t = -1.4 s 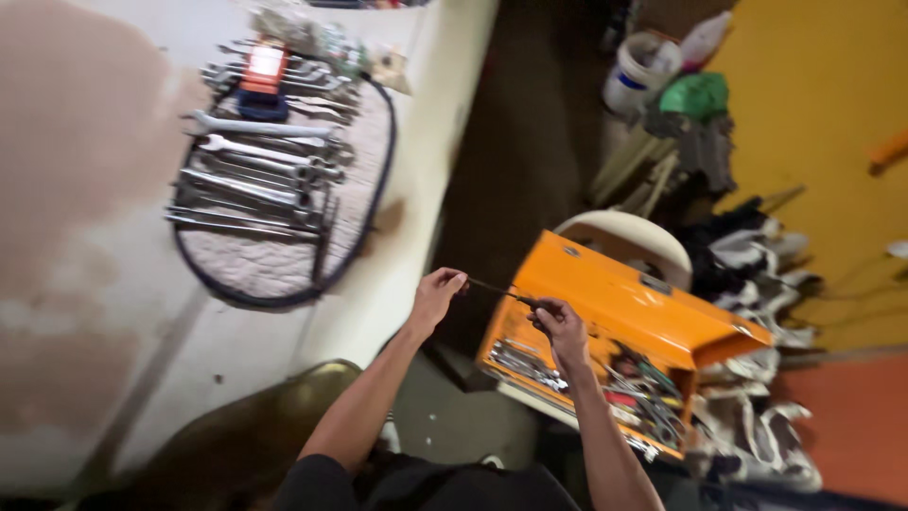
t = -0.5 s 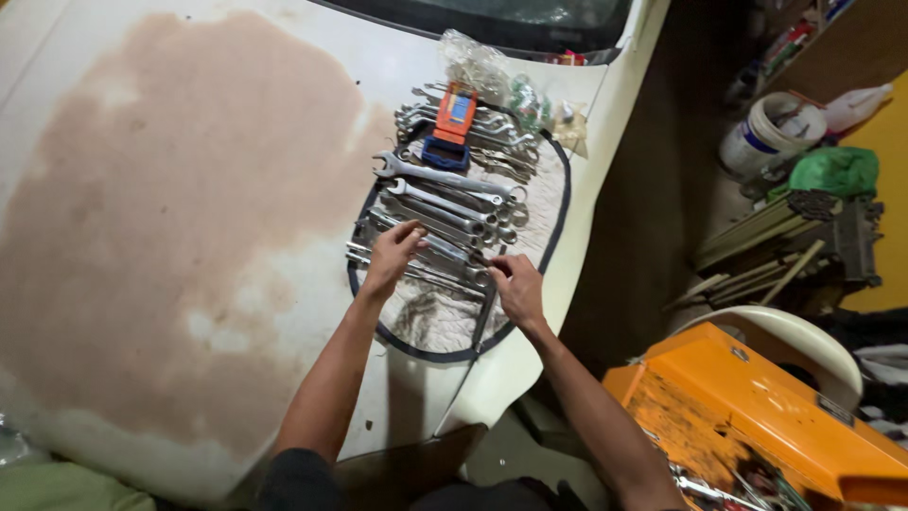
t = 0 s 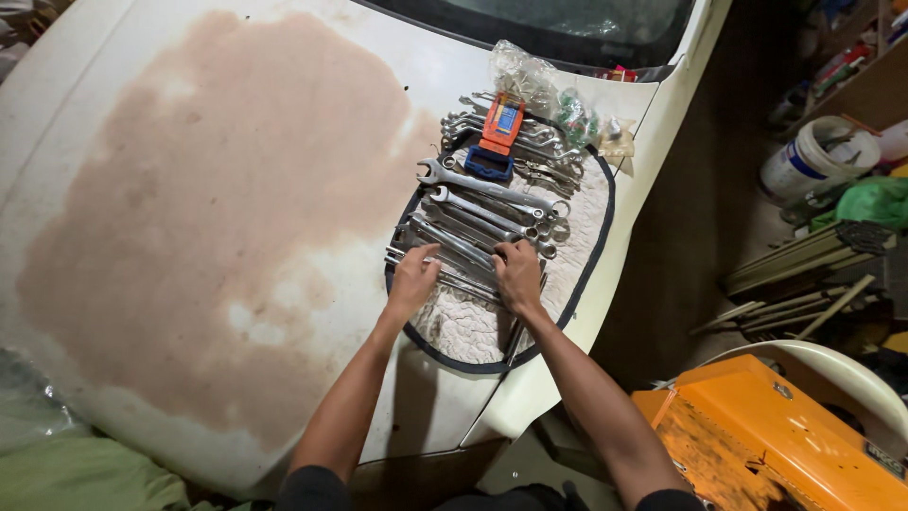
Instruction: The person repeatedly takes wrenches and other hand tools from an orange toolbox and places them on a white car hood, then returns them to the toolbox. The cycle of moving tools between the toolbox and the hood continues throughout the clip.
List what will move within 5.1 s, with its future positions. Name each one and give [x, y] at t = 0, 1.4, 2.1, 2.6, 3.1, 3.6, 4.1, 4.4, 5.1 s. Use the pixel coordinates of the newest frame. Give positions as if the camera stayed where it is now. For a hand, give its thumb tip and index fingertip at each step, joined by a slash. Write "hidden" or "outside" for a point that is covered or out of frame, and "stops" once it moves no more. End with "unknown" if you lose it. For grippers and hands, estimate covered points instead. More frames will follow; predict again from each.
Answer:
left hand: [436, 260]/[436, 245] [700, 370]/[710, 352] outside outside outside [662, 505]/[671, 496] [654, 500]/[659, 488] [658, 495]/[664, 484] [720, 459]/[719, 462]
right hand: [493, 254]/[496, 248] [751, 447]/[769, 427] outside outside outside outside outside outside outside

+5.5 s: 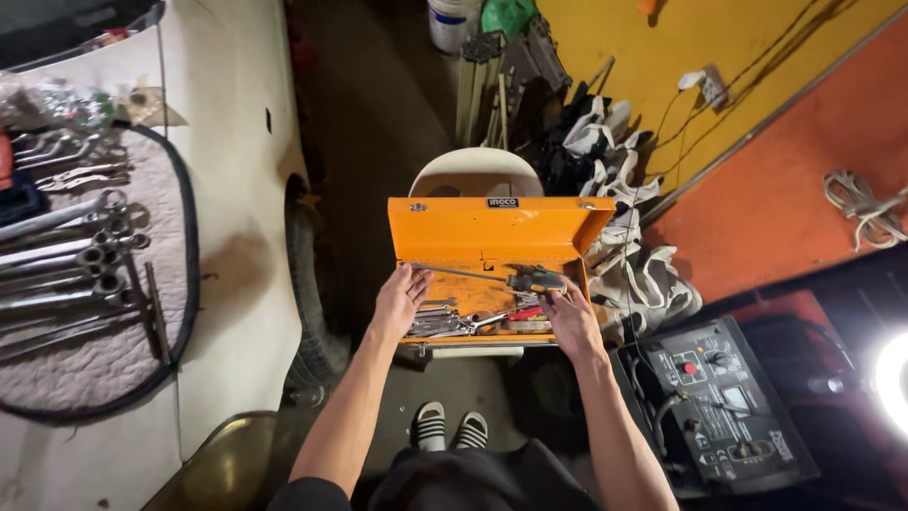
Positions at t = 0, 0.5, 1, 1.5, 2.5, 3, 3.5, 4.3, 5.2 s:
long black and orange screwdriver: [491, 278] [431, 279] [333, 295] [186, 284] [39, 206] [17, 201] stops
left hand: [405, 266]/[417, 266] [342, 278]/[354, 273] [274, 294]/[287, 286] [149, 289]/[165, 281] [83, 243]/[64, 227] [88, 254]/[58, 234] [147, 247]/[124, 226] [414, 278]/[408, 258] [450, 280]/[451, 263]
right hand: [557, 294]/[557, 276] [502, 285]/[499, 268] [424, 285]/[420, 272] [268, 282]/[266, 258] [149, 190]/[138, 172] [167, 201]/[161, 173] [239, 243]/[241, 205] [500, 292]/[513, 263] [556, 297]/[551, 278]

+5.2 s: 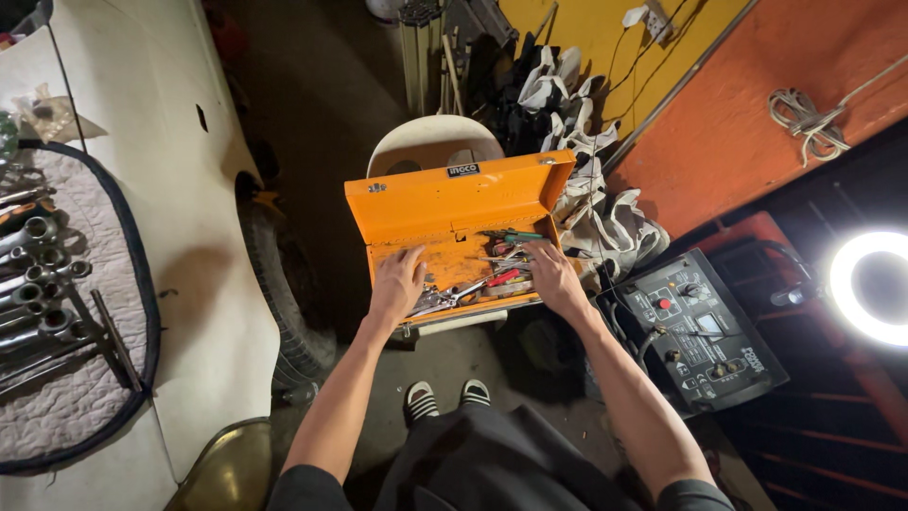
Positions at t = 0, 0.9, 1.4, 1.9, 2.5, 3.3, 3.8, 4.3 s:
steel wrench: hidden hidden hidden [410, 301] [460, 285] [409, 270] [248, 293] [43, 336]
left hand: [423, 263]/[422, 246] [385, 328]/[384, 322] [391, 322]/[390, 316] [388, 308]/[387, 297] [423, 284]/[429, 278] [363, 279]/[367, 269] [196, 313]/[203, 300] outside
right hand: [533, 263]/[525, 245] [446, 318]/[442, 307] [419, 316]/[414, 303] [431, 299]/[428, 298] [500, 284]/[493, 277] [443, 273]/[437, 255] [287, 289]/[275, 273] [95, 330]/[90, 312]

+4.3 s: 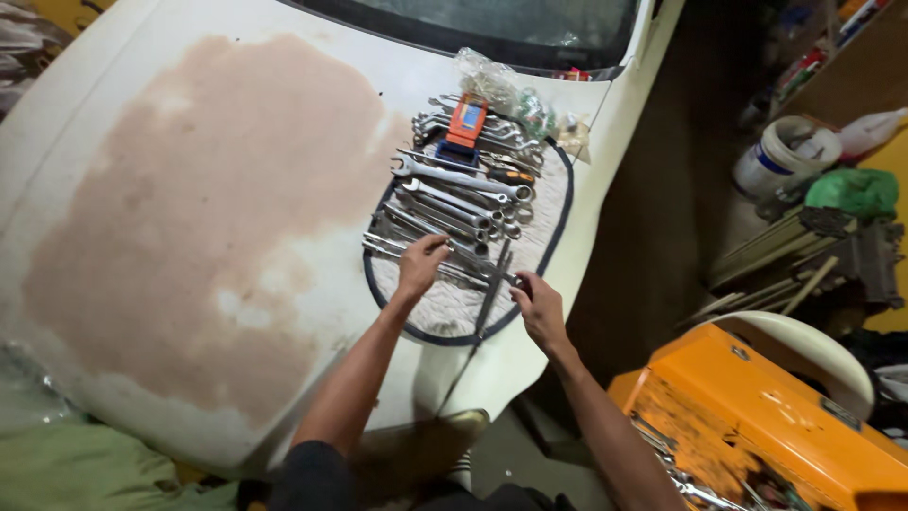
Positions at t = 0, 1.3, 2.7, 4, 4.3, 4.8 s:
steel wrench: [480, 263] [449, 225] hidden hidden hidden hidden
left hand: [445, 248]/[446, 237] [423, 217]/[420, 212] [731, 462]/[739, 440] [722, 505]/[722, 498] outside [712, 500]/[711, 496]
right hand: [513, 289]/[518, 274] [477, 248]/[480, 233] outside outside outside outside

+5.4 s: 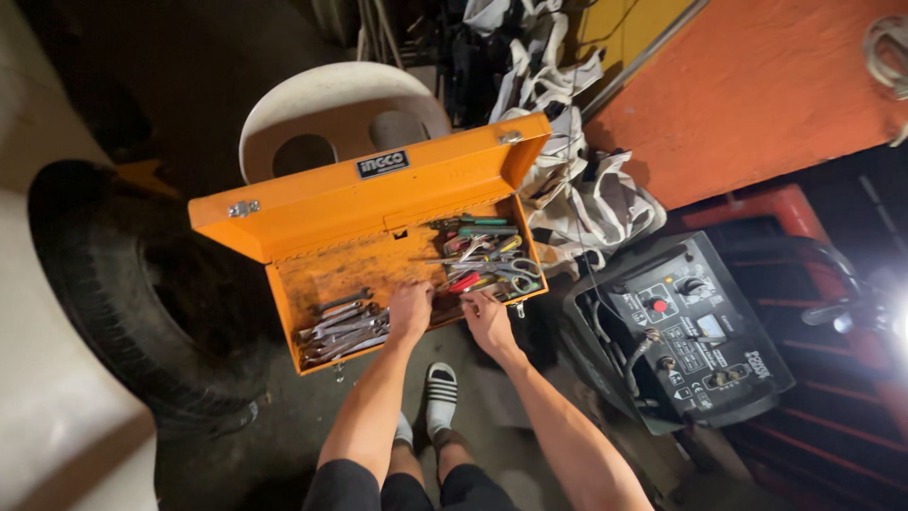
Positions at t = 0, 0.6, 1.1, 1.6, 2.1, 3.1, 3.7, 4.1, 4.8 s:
thin black and yellow screwdriver: [451, 299] [471, 320] [408, 371] [293, 412] outside outside outside outside outside
left hand: [431, 292]/[430, 292] [411, 312]/[409, 310] [332, 326]/[342, 325] [234, 361]/[246, 351] outside outside outside outside outside
right hand: [465, 305]/[465, 297] [538, 282]/[535, 265] [494, 324]/[485, 295] [418, 321]/[407, 292] [174, 357]/[160, 331] outside outside outside [155, 384]/[137, 342]

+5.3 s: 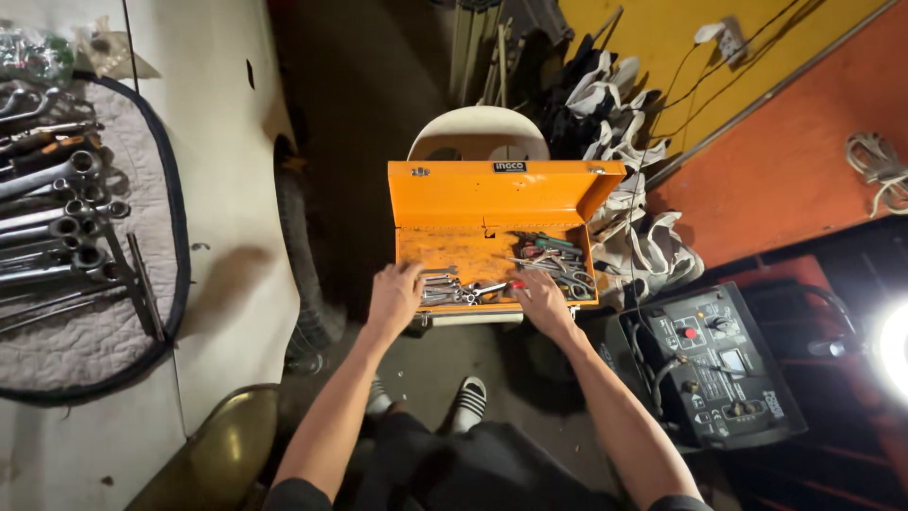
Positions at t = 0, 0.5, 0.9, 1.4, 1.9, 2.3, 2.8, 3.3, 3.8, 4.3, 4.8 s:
small steel wrench: hidden hidden hidden [451, 289] [467, 271] [469, 268] [399, 280] [194, 333] [73, 343] [65, 334] [36, 346]
left hand: [422, 280]/[421, 269] [418, 302]/[417, 295] [419, 299]/[425, 296] [431, 295]/[433, 290] [451, 280]/[447, 278] [440, 263]/[443, 261] [370, 280]/[373, 274] [179, 335]/[183, 328] [71, 347]/[73, 340] [79, 343]/[69, 335] [207, 296]/[202, 285]
right hand: [515, 292]/[515, 273] [492, 312]/[491, 299] [468, 306]/[468, 295] [469, 306]/[471, 298] [480, 289]/[485, 277] [500, 270]/[492, 265] [442, 272]/[433, 268] [253, 313]/[247, 301] [132, 327]/[131, 316] [144, 318]/[137, 302] [259, 296]/[257, 283]

